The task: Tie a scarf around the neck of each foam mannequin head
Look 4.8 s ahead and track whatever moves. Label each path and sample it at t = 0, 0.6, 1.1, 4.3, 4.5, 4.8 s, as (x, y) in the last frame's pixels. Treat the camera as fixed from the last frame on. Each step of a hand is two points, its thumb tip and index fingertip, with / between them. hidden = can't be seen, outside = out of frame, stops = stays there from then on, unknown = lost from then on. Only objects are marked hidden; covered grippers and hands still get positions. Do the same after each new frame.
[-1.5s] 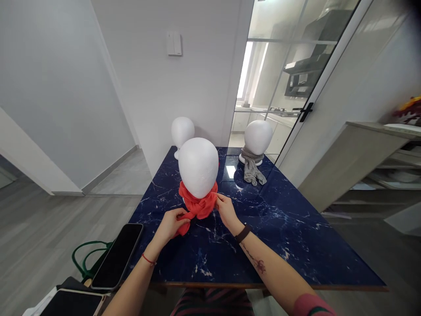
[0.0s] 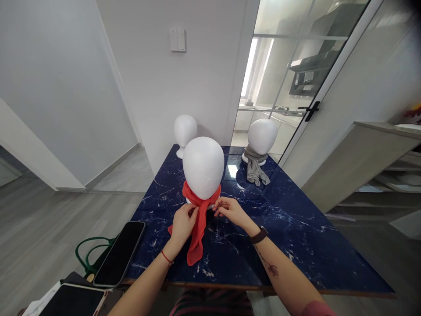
white foam mannequin head: (203, 169) (203, 169) (203, 169) (283, 158) stops
coral red scarf: (200, 216) (202, 215) (204, 216) (268, 198) (272, 198) (273, 200)
left hand: (199, 207)/(202, 210) (206, 204)/(203, 206) (204, 209)/(196, 207) (272, 190)/(263, 179) (285, 204)/(278, 195) (271, 208)/(274, 204)
right hand: (216, 211)/(213, 210) (211, 203)/(213, 208) (213, 203)/(218, 202) (281, 185)/(284, 177) (292, 192)/(299, 185) (292, 216)/(290, 210)

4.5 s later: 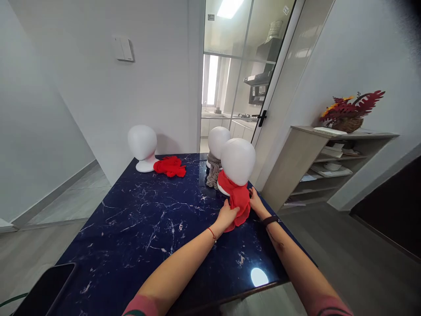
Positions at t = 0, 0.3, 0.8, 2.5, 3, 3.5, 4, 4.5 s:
white foam mannequin head: (143, 146) (143, 146) (143, 146) (142, 147) (144, 146) (163, 161) (182, 190) (168, 191)
left hand: (238, 208)/(233, 200) (223, 214)/(227, 210) (157, 219)/(162, 218) unknown
right hand: (246, 194)/(252, 186) (241, 219)/(241, 213) (167, 224)/(164, 226) (141, 165)/(153, 156) (142, 163)/(152, 156) (156, 188)/(165, 176) (174, 220)/(184, 204) (172, 224)/(179, 204)

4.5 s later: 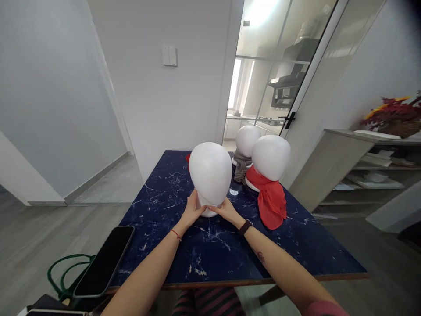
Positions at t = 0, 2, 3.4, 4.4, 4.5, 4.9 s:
white foam mannequin head: (210, 175) (197, 171) stops
long bright red scarf: (188, 159) (266, 250) (264, 264) (259, 248) (262, 261) (229, 290)
left hand: (207, 205)/(200, 187) (199, 203)/(185, 187) (152, 270)/(158, 262) (231, 258)/(227, 224) (230, 268)/(230, 242) (157, 243)/(155, 243)
right hand: (209, 206)/(213, 191) (295, 270)/(292, 261) (339, 225)/(315, 224) (232, 253)/(223, 245) (236, 270)/(222, 258) (267, 269)/(235, 256)

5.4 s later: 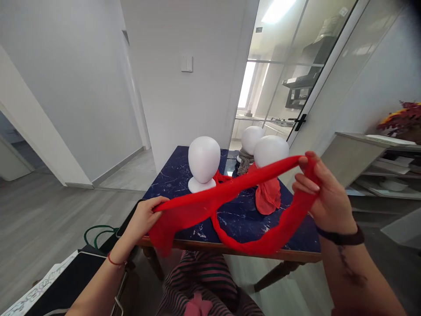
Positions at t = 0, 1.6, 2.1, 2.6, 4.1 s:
long bright red scarf: (220, 195) (213, 172) (209, 126) (229, 175) (231, 181)
right hand: (312, 164)/(299, 154) (263, 173)/(258, 178) (254, 118)/(252, 116) unknown

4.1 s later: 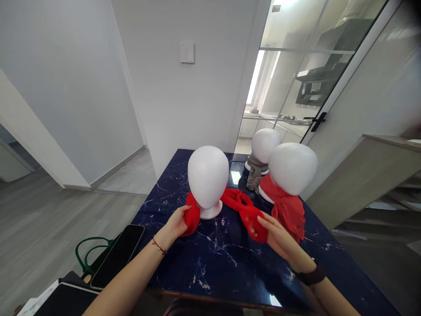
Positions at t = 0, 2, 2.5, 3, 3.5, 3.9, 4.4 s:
long bright red scarf: (242, 207) (193, 229) (209, 237) (229, 220) (217, 209) (228, 209) (235, 229)
left hand: (193, 209)/(197, 205) (204, 213)/(205, 209) (203, 210)/(209, 210) (200, 207)/(206, 204) (193, 204)/(205, 203) (198, 207)/(205, 204) (208, 219)/(208, 209)
right hand: (255, 217)/(249, 214) outside outside (321, 203)/(316, 216) (203, 122)/(200, 126) (241, 158)/(243, 161) (248, 278)/(238, 275)

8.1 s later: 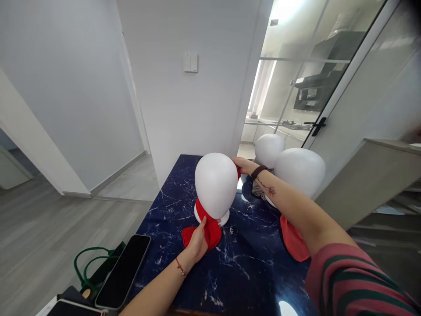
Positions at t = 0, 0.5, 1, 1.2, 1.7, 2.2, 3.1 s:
long bright red scarf: (209, 230) (212, 229) (219, 231) (213, 230) (227, 235) (225, 243) (217, 248)
left hand: (206, 215)/(216, 215) (207, 216)/(215, 215) (211, 217)/(218, 215) (210, 218)/(217, 215) (212, 220)/(215, 214) (218, 223)/(220, 223) (216, 249)/(220, 247)

